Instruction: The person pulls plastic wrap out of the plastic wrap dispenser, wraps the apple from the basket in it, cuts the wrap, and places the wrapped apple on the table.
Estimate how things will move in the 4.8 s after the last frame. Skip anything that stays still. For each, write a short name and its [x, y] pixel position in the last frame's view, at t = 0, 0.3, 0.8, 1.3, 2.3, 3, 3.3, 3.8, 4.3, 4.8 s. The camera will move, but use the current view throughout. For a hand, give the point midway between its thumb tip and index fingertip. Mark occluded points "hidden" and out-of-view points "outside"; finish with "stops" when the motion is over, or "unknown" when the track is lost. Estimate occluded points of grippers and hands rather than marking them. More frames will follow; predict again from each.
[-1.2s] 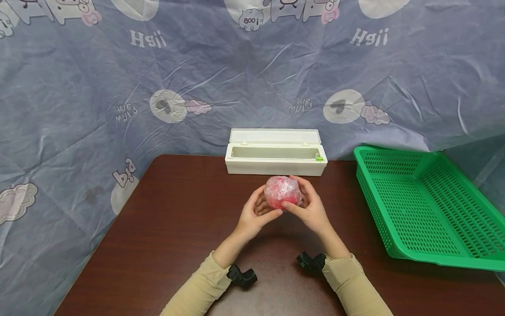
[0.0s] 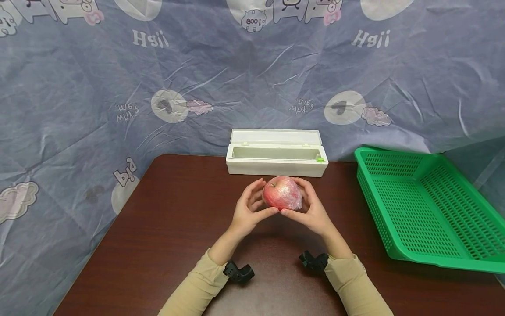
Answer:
red apple in plastic wrap: [282, 193] [281, 193] [278, 190] [279, 190] [279, 194] [277, 200] [276, 202] [275, 206] stops
left hand: [275, 194] [276, 196] [272, 194] [271, 194] [271, 195] [269, 200] [270, 204] [270, 208] stops
right hand: [293, 195] [292, 196] [296, 193] [296, 193] [296, 195] [293, 200] [291, 203] [290, 207] stops

